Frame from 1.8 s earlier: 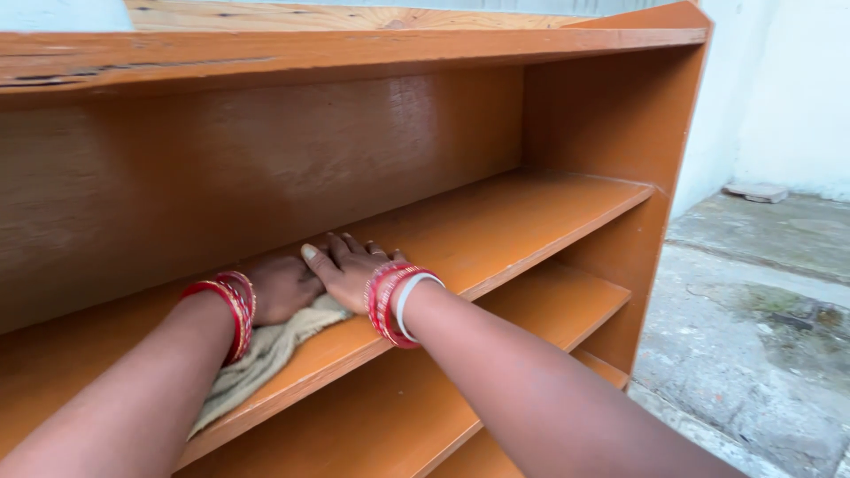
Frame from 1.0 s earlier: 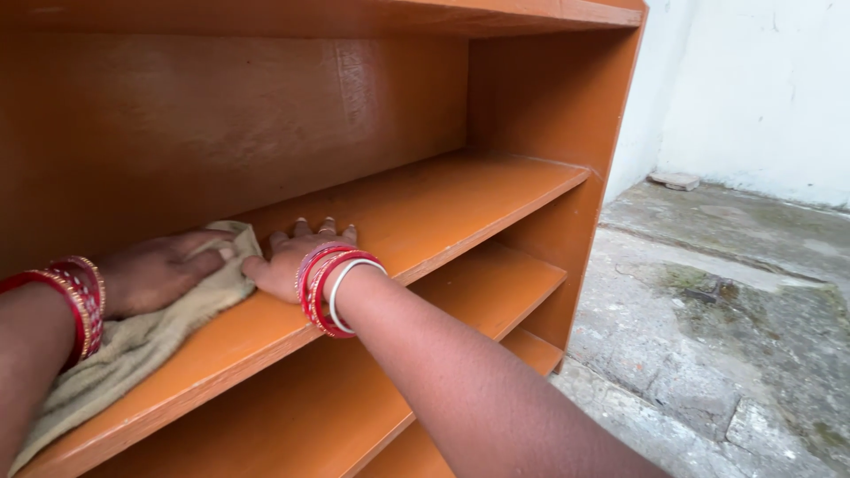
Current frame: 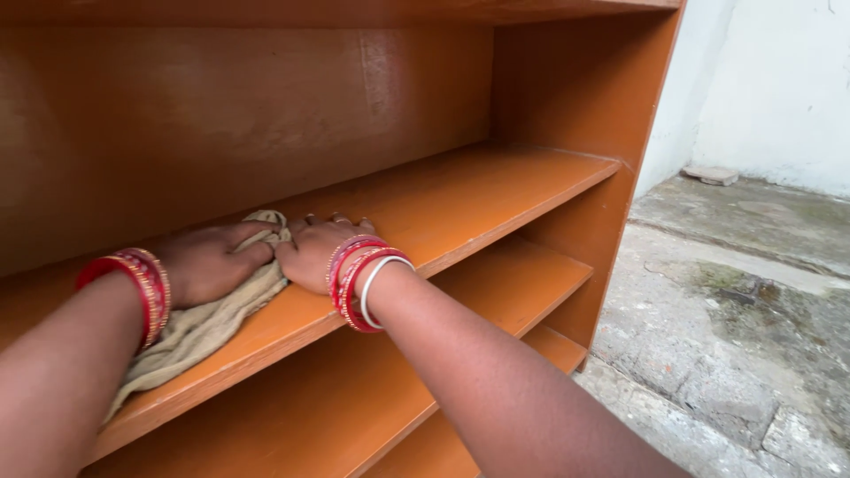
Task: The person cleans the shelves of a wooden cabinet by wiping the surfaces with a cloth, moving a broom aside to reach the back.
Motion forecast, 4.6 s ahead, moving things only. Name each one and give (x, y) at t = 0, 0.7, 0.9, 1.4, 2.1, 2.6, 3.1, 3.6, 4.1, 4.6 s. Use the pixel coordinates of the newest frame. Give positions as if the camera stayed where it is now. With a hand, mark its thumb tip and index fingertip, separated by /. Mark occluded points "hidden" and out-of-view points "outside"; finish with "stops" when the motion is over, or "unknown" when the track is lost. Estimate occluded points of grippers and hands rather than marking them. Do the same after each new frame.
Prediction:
beige cleaning cloth: (216, 316) (91, 343) (76, 354) (37, 369) outside outside outside outside outside outside
left hand: (270, 246)/(273, 224) (128, 264)/(83, 246) (134, 270)/(91, 242) (75, 288)/(40, 264) outside outside outside outside outside outside
right hand: (282, 242)/(295, 220) (261, 253)/(284, 219) (232, 258)/(269, 220) (77, 303)/(119, 265) outside outside outside outside outside unknown

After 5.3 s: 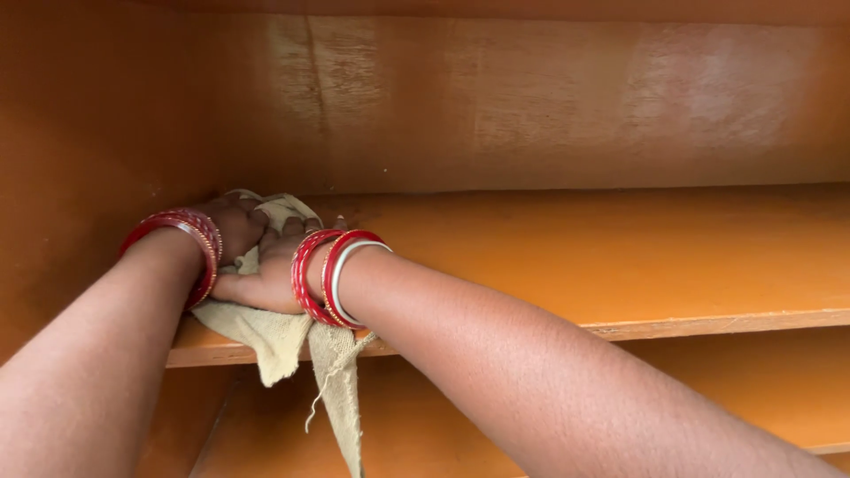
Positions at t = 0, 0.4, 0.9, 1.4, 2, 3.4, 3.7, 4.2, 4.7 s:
beige cleaning cloth: (272, 312) (270, 333) (281, 359) (307, 357) (292, 321) (295, 347) (391, 332) (353, 284) (279, 288)
left hand: (264, 213)/(264, 210) (244, 243)/(231, 257) (280, 286)/(270, 263) (320, 266)/(332, 242) (316, 256)/(316, 229) (278, 284)/(292, 255) (408, 255)/(400, 233) (338, 224)/(344, 206) (240, 247)/(245, 236)
right hand: (198, 290)/(273, 219) (205, 329)/(267, 253) (270, 405)/(305, 294) (244, 355)/(336, 306) (245, 345)/(339, 309) (259, 322)/(319, 282) (409, 341)/(439, 273) (312, 252)/(357, 217) (229, 261)/(267, 223)

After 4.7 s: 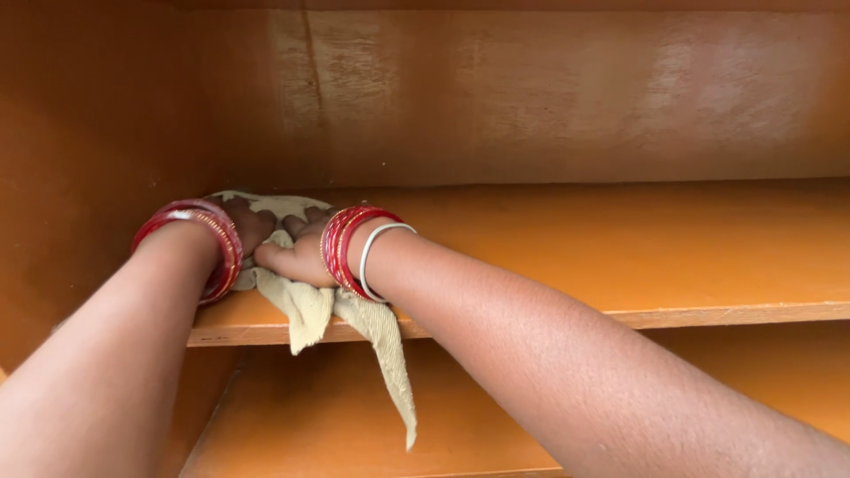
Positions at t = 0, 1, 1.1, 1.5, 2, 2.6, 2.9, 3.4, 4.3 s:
beige cleaning cloth: (299, 281) (371, 346) (385, 340) (444, 280) (506, 301) (527, 258) (561, 280) (558, 297) (630, 304)
left hand: (260, 240)/(264, 229) (362, 262)/(338, 231) (388, 270)/(384, 260) (478, 210)/(463, 182) (572, 246)/(579, 215) (557, 196)/(532, 177) (624, 228)/(622, 195) (585, 233)/(576, 204) (656, 235)/(645, 205)
right hand: (254, 253)/(288, 216) (361, 349)/(394, 257) (388, 332)/(415, 248) (471, 254)/(495, 207) (541, 289)/(596, 289) (574, 237)/(587, 191) (618, 260)/(662, 229) (597, 282)/(626, 223) (670, 291)/(692, 227)

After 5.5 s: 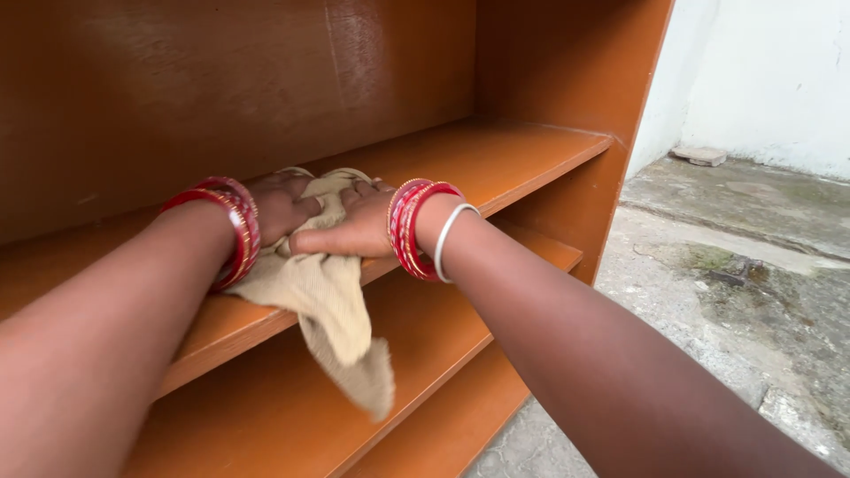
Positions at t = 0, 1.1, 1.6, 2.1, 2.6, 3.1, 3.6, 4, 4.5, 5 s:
beige cleaning cloth: (312, 270) (342, 267) (348, 279) (381, 288) (409, 265) (430, 271) (418, 237) (410, 241) (368, 272) (280, 324)
left hand: (325, 202)/(316, 179) (351, 204)/(345, 180) (359, 213)/(351, 187) (402, 209)/(392, 189) (425, 188)/(411, 178) (462, 197)/(451, 186) (412, 169)/(411, 171) (389, 180)/(387, 176) (362, 202)/(360, 189) (268, 234)/(266, 220)
right hand: (289, 252)/(346, 190) (318, 251)/(360, 204) (336, 262)/(393, 204) (382, 269)/(424, 201) (400, 234)/(428, 196) (453, 224)/(463, 186) (417, 182)/(420, 192) (413, 189)/(424, 170) (379, 219)/(394, 190) (279, 262)/(304, 226)

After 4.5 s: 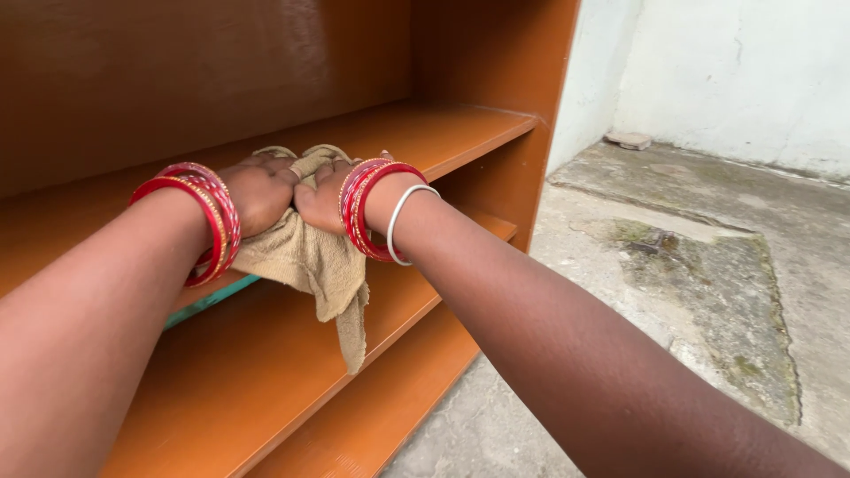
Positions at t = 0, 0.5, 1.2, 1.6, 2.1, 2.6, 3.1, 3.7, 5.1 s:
beige cleaning cloth: (300, 246) (198, 300) outside outside outside outside outside outside outside
left hand: (290, 174)/(292, 161) (178, 206)/(183, 193) outside outside outside outside outside outside outside
right hand: (302, 189)/(324, 161) (184, 233)/(220, 198) outside outside outside outside outside outside outside

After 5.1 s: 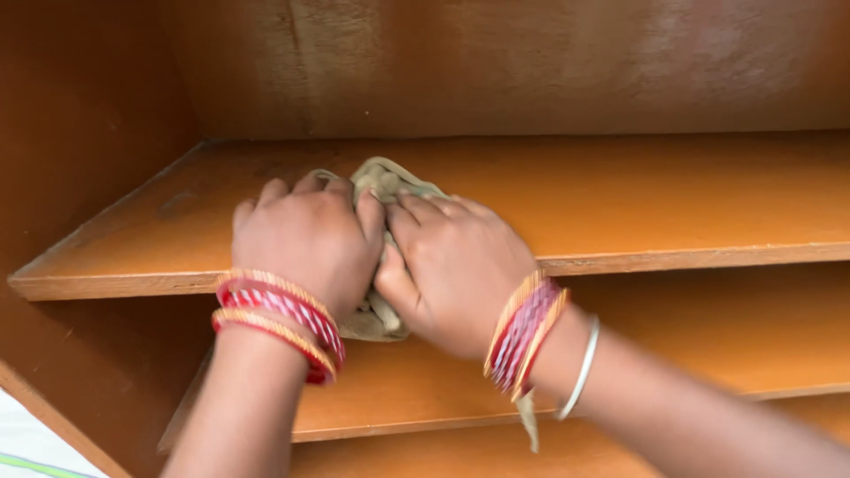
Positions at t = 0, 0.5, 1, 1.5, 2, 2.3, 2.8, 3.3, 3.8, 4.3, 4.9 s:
beige cleaning cloth: (376, 259) (437, 302) (400, 291) (354, 291) (382, 301) (424, 285) (589, 281) (603, 217) (682, 207) (654, 228) (663, 219)
left hand: (364, 198)/(338, 208) (421, 201)/(396, 234) (381, 165)/(349, 212) (335, 166)/(303, 220) (383, 176)/(335, 215) (441, 163)/(408, 193) (624, 165)/(575, 192) (627, 113)/(588, 136) (693, 115)/(663, 89) (616, 113)/(589, 123) (638, 90)/(612, 123)
right hand: (384, 252)/(400, 222) (441, 294)/(443, 224) (399, 268)/(411, 235) (349, 234)/(373, 217) (378, 236)/(386, 188) (438, 229)/(455, 181) (620, 223)/(617, 200) (608, 150)/(612, 136) (675, 160)/(667, 143) (633, 181)/(619, 126) (640, 175)/(620, 129)

